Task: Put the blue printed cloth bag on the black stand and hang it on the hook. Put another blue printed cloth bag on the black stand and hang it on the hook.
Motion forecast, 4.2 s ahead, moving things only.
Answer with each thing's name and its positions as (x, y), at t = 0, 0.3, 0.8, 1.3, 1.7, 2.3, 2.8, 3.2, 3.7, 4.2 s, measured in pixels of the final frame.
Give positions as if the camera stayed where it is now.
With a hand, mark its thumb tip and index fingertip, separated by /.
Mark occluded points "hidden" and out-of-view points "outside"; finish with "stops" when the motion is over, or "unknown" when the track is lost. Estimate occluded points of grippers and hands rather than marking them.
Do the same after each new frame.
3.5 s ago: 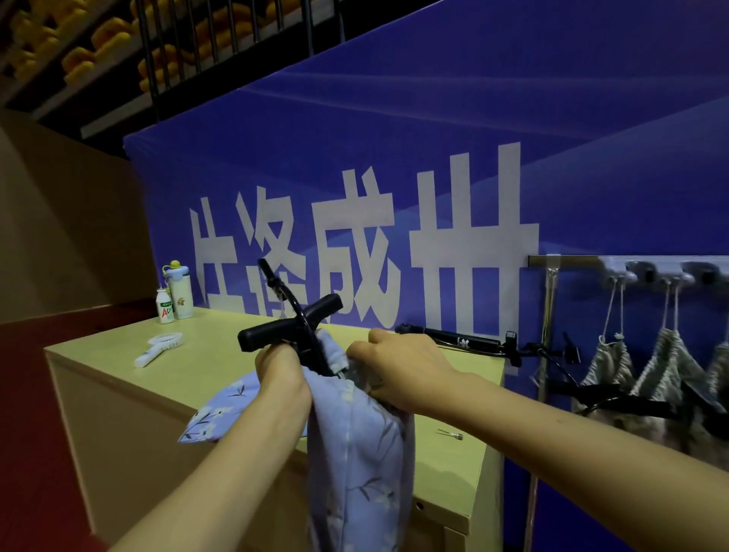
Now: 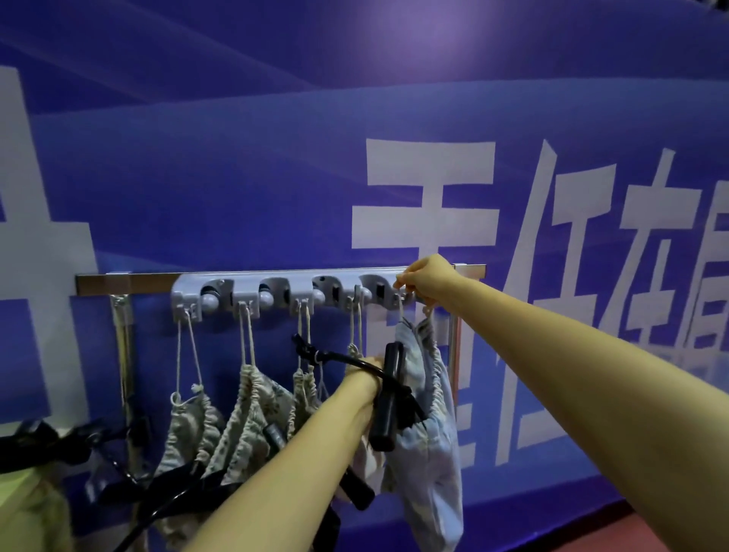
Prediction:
blue floral drawstring bag: (427, 438) (417, 451) (429, 435) (399, 466) (405, 454) (405, 454) hidden hidden hidden hidden
black T-handled air pump: hidden (398, 418) (397, 426) (395, 434) (366, 428) stops
right hand: (398, 278)/(398, 289) (416, 289)/(418, 293) (401, 278)/(393, 279) (417, 294)/(411, 302) (299, 268)/(306, 283) outside outside outside unknown

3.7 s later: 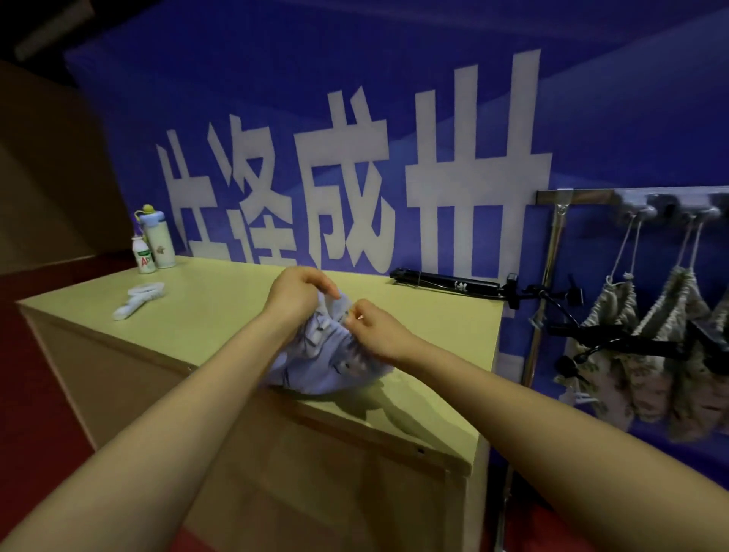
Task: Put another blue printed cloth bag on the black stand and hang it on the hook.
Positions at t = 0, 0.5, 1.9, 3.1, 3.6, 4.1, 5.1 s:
blue floral drawstring bag: (319, 355) (240, 469) (374, 380) (379, 374) (387, 391) (416, 393) (361, 398)
black T-handled air pump: (458, 286) (458, 286) (458, 286) (423, 307) (380, 302) (372, 303) (371, 254)
left hand: (302, 299)/(335, 295) (239, 345)/(245, 335) (365, 316)/(375, 320) (359, 314)/(367, 326) (361, 297)/(371, 338) (373, 282)/(382, 309) (346, 287)/(344, 288)
right hand: (345, 314)/(346, 323) (314, 436)/(320, 439) (445, 301)/(462, 286) (421, 303)/(421, 290) (385, 303)/(392, 281) (399, 307)/(402, 284) (406, 264)/(408, 236)

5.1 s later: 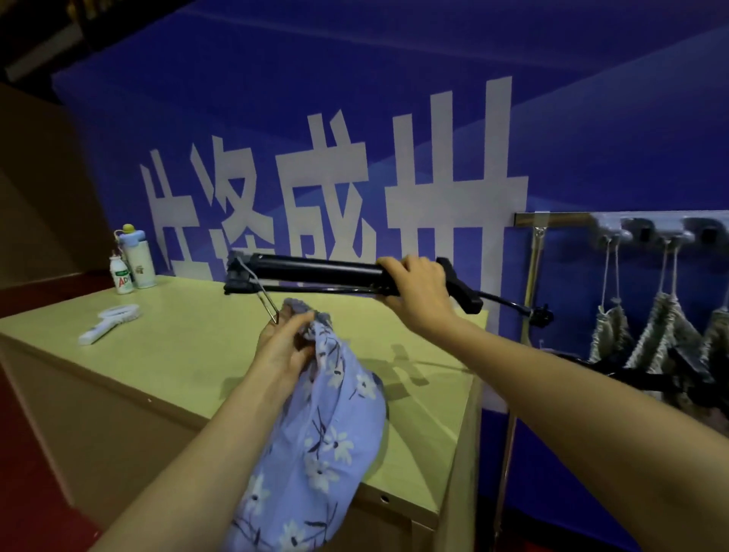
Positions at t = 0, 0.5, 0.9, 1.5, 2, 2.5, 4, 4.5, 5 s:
blue floral drawstring bag: (319, 438) (222, 443) (193, 457) (256, 427) (301, 423) (376, 373) outside outside outside
black T-handled air pump: (347, 277) (345, 261) (326, 275) (324, 267) (275, 247) (328, 241) hidden hidden outside
left hand: (312, 314)/(309, 316) (204, 320)/(225, 290) (214, 335)/(238, 296) (308, 316)/(306, 276) (296, 265)/(275, 251) (338, 249)/(327, 232) unknown
right hand: (376, 290)/(378, 260) (395, 257)/(380, 228) (364, 267)/(344, 240) (329, 282)/(304, 256) (318, 325)/(343, 312) (416, 211)/(427, 237) outside outside outside

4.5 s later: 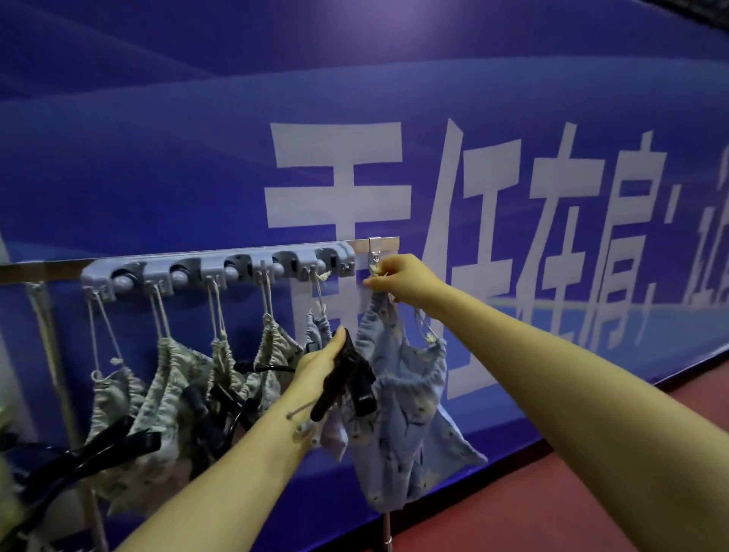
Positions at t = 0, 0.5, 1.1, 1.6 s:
blue floral drawstring bag: (404, 410) (380, 400) (359, 385) (350, 401)
black T-handled air pump: hidden (342, 362) (333, 359) (353, 383)
right hand: (363, 279)/(378, 284) (371, 270)/(367, 275) (345, 255)/(345, 255) (362, 286)/(361, 288)

